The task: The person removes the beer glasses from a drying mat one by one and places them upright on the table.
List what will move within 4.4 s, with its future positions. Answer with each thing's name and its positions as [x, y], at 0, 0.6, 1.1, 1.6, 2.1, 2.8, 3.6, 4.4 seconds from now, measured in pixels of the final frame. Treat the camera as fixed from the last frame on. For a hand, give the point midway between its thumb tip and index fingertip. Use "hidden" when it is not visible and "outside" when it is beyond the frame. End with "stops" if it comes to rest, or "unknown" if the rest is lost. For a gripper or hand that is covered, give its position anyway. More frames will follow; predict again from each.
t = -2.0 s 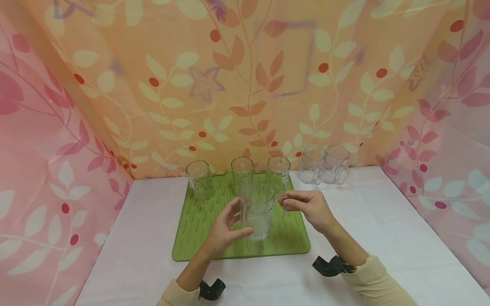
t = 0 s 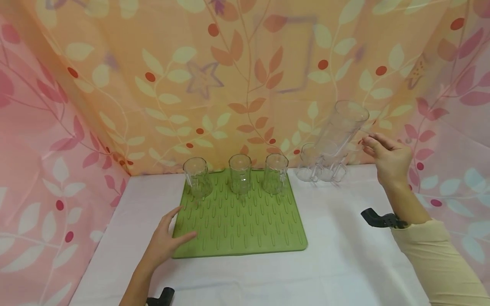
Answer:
clear glass beer mug: [341, 130] [362, 130] [373, 138] [375, 146] [364, 163] [355, 166] stops
left hand: [186, 220] [177, 223] [179, 235] [181, 239] [180, 241] [178, 244] unknown
right hand: [369, 134] [386, 135] [397, 142] [397, 155] [383, 165] [371, 174] [368, 175] [343, 175]

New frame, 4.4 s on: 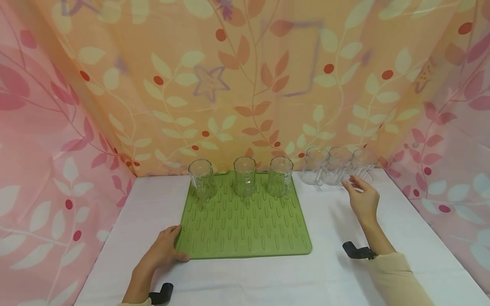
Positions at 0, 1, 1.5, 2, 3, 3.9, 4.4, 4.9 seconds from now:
clear glass beer mug: [280, 177] [280, 177] [280, 177] [281, 178] [281, 182] [273, 190] [268, 195] [268, 195]
right hand: [348, 178] [287, 189] [285, 187] [290, 187] [298, 187] [294, 197] [289, 201] [289, 202]

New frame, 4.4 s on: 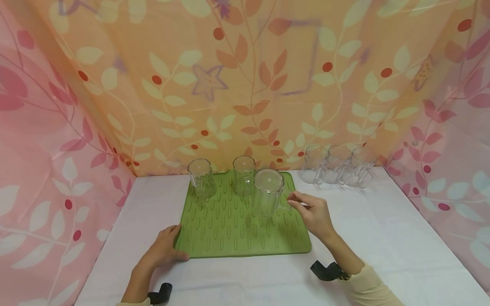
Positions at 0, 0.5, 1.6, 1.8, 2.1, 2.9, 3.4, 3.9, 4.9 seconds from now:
clear glass beer mug: [267, 194] [267, 194] [265, 193] [264, 192] [262, 192] [261, 195] [260, 198] [257, 199] [251, 208]
right hand: [288, 200] [288, 200] [288, 200] [287, 201] [287, 202] [286, 204] [283, 208] [281, 211] [273, 221]

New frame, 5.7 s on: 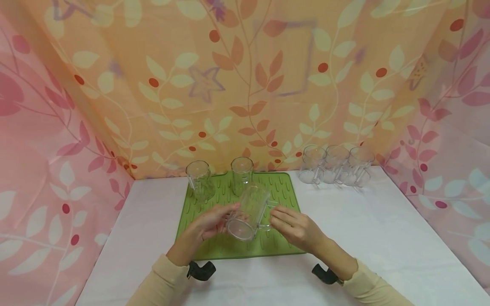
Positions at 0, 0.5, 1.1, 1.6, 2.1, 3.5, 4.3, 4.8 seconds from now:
left hand: [242, 209] [243, 211] [242, 213] [240, 214] [242, 216] [243, 221] [245, 224] [245, 225]
right hand: [270, 224] [268, 224] [268, 225] [271, 220] [274, 213] [277, 206] [277, 210] [278, 211]

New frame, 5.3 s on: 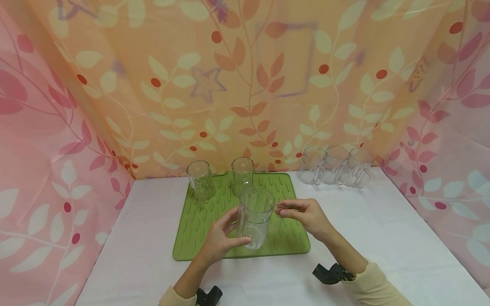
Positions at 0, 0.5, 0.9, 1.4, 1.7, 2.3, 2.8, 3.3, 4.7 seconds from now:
clear glass beer mug: [255, 219] [255, 219] [256, 219] [266, 208] [276, 200] [290, 193] [304, 190] [316, 189] [327, 190]
left hand: [246, 224] [247, 223] [247, 222] [235, 222] [216, 219] [191, 222] [186, 230] [183, 238] [182, 246]
right hand: [279, 211] [279, 211] [280, 210] [291, 204] [301, 198] [314, 194] [328, 192] [340, 193] [348, 195]

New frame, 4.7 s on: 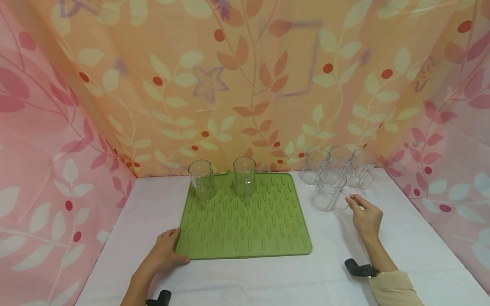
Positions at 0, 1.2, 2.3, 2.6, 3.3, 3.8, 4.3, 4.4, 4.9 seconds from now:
right hand: [351, 196] [357, 190] [283, 188] [267, 187] [242, 187] [244, 185] [255, 183] stops

